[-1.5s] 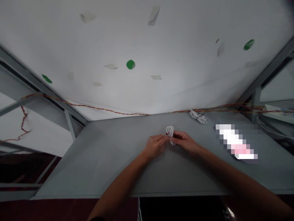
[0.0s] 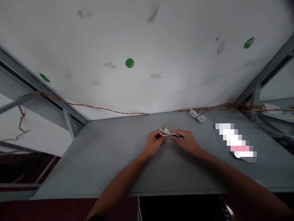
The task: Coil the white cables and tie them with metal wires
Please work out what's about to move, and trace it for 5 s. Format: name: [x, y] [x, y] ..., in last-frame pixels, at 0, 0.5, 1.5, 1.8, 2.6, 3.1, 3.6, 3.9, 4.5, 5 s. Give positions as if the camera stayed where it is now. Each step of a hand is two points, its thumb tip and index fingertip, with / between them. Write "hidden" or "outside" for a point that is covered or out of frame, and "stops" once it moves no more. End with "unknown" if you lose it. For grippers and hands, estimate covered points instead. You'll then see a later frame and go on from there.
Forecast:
white cable: [169, 133] [170, 133] [168, 132] [117, 123] [111, 131] stops
white cable: [197, 117] [197, 117] [197, 117] [195, 116] [172, 135] [171, 133] [171, 132] [170, 136] [171, 136] [172, 134]
dark metal wire tie: [164, 136] [129, 122] [125, 122] stops
dark metal wire tie: hidden hidden hidden hidden [169, 131] [166, 133] [169, 136] [168, 133] [170, 137] [173, 138]
left hand: [168, 135]/[168, 137] [132, 121]/[132, 121] [160, 136]/[164, 128] [118, 126]/[116, 124] [165, 135]/[168, 127] [161, 138]/[168, 136] [167, 136]/[168, 138] [166, 133]/[166, 137] [164, 141]/[170, 139] [166, 140]/[171, 139]
right hand: [170, 137]/[168, 134] [171, 135]/[168, 133] [174, 134]/[171, 129] [197, 121]/[200, 117] [174, 137]/[170, 136] [176, 126]/[168, 133] [172, 137]/[169, 132] [173, 138]/[171, 142] [174, 136]/[168, 129] [174, 144]/[170, 136]

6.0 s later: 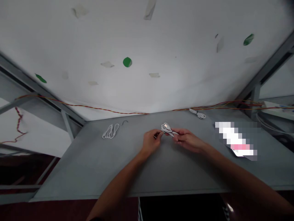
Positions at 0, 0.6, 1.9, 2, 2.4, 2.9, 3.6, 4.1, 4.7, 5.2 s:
white cable: [169, 130] [169, 149] [166, 133] [149, 125] [119, 131] [114, 133] stops
white cable: [198, 114] [198, 114] [198, 114] [198, 114] [193, 113] [173, 124] [169, 133] [168, 131] stops
dark metal wire tie: [163, 132] [158, 124] [131, 120] stops
dark metal wire tie: [197, 113] [197, 113] [197, 113] [195, 114] [186, 119] [173, 125] [169, 133] stops
left hand: [162, 133]/[164, 134] [150, 127]/[152, 126] [163, 137]/[162, 130] [148, 130]/[147, 127] [121, 131]/[117, 134] [163, 131]/[161, 128] [164, 136]/[167, 134] [167, 135]/[167, 135] [169, 134]/[169, 138] [167, 138]/[169, 139]
right hand: [173, 138]/[168, 134] [175, 156]/[169, 156] [175, 129]/[172, 129] [185, 120]/[183, 117] [195, 117]/[194, 117] [177, 128]/[172, 128] [170, 135]/[166, 138] [171, 135]/[166, 133] stops

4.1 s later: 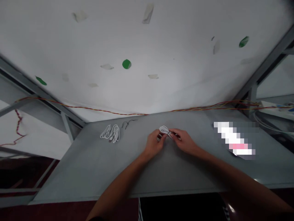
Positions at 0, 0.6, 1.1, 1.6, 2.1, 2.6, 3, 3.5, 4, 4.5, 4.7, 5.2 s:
white cable: [167, 131] [167, 132] [167, 132] [168, 131] [170, 139] [127, 127] [124, 131] [135, 131] [165, 140] [164, 141] [164, 140] [166, 142]
dark metal wire tie: [168, 133] [168, 133] [167, 133] [129, 124] stops
left hand: [167, 136]/[166, 135] [168, 135]/[168, 139] [166, 138]/[168, 140] [129, 125]/[129, 126] [169, 143]/[170, 133] [128, 130]/[126, 132] [117, 126]/[116, 128] [138, 131]/[138, 132] [166, 142]/[168, 135] [159, 142]/[161, 141] [158, 143]/[160, 143] [157, 148]/[158, 144]
right hand: [170, 135]/[165, 133] [172, 134]/[167, 131] [170, 135]/[166, 132] [172, 134]/[167, 131] [168, 136]/[164, 136] [172, 131]/[170, 128] [176, 126]/[175, 124] [174, 128]/[173, 127] [167, 139]/[164, 137] [168, 138]/[166, 138] [169, 135]/[167, 134] [172, 132]/[169, 131]

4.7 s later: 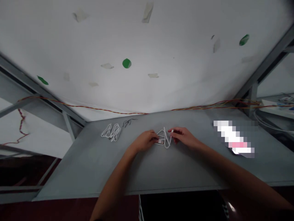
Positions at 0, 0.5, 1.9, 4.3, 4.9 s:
white cable: [164, 138] [166, 141] [164, 131] [175, 130] [172, 135]
left hand: [158, 142]/[160, 142] [157, 146]/[158, 142] [154, 128]/[154, 128] [149, 128]/[150, 128] [164, 141]/[157, 134]
right hand: [169, 134]/[167, 133] [172, 131]/[169, 130] [176, 125]/[173, 123] [194, 113]/[198, 117] [180, 125]/[183, 128]

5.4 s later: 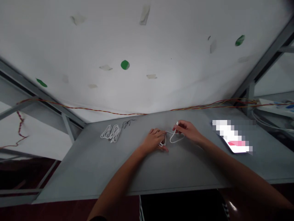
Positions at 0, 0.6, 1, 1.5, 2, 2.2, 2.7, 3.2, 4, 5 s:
white cable: [170, 138] [170, 135] [165, 133] [168, 136] [167, 141] [166, 140] [172, 139] [181, 138] [182, 130] [179, 126]
dark metal wire tie: [130, 120] [130, 120] [130, 120] [130, 120] [130, 120] [130, 120] [130, 120] [130, 120] [138, 119] [168, 124]
left hand: [168, 152]/[163, 143] [169, 155]/[165, 141] [170, 142]/[165, 127] [170, 139]/[171, 135] [172, 146]/[176, 139] [173, 148]/[173, 131] [169, 132]/[169, 142] [164, 131]/[165, 134] [141, 126]/[142, 127] [161, 132]/[161, 132]
right hand: [174, 125]/[176, 129] [196, 109]/[197, 109] [179, 121]/[180, 120] [168, 135]/[163, 131] [166, 140]/[163, 133] [165, 139]/[163, 139] [168, 134]/[170, 136] [171, 132]/[166, 137] [175, 124]/[172, 133] [171, 126]/[170, 129]

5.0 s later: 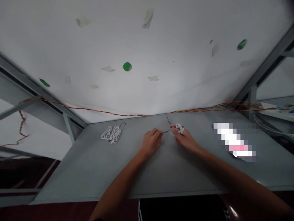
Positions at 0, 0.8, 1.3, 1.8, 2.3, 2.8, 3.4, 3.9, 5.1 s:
white cable: [180, 128] [173, 134] [173, 137] [170, 137] [168, 134] [168, 132] [168, 132] [168, 130] [167, 134]
dark metal wire tie: [170, 126] [172, 130] [170, 132] [171, 136] [170, 135] [169, 134] [169, 134] [169, 133] [167, 138]
left hand: [162, 134]/[162, 134] [168, 140]/[170, 139] [167, 139]/[169, 140] [165, 141]/[170, 142] [166, 142]/[172, 140] [168, 141]/[170, 136] [167, 139]/[168, 135] [169, 136]/[170, 138] [165, 139]/[167, 140]
right hand: [172, 128]/[171, 131] [170, 136]/[169, 141] [172, 135]/[171, 142] [169, 136]/[171, 143] [168, 136]/[167, 141] [168, 134]/[164, 135] [169, 133]/[164, 132] [172, 136]/[167, 126] [168, 141]/[165, 140]

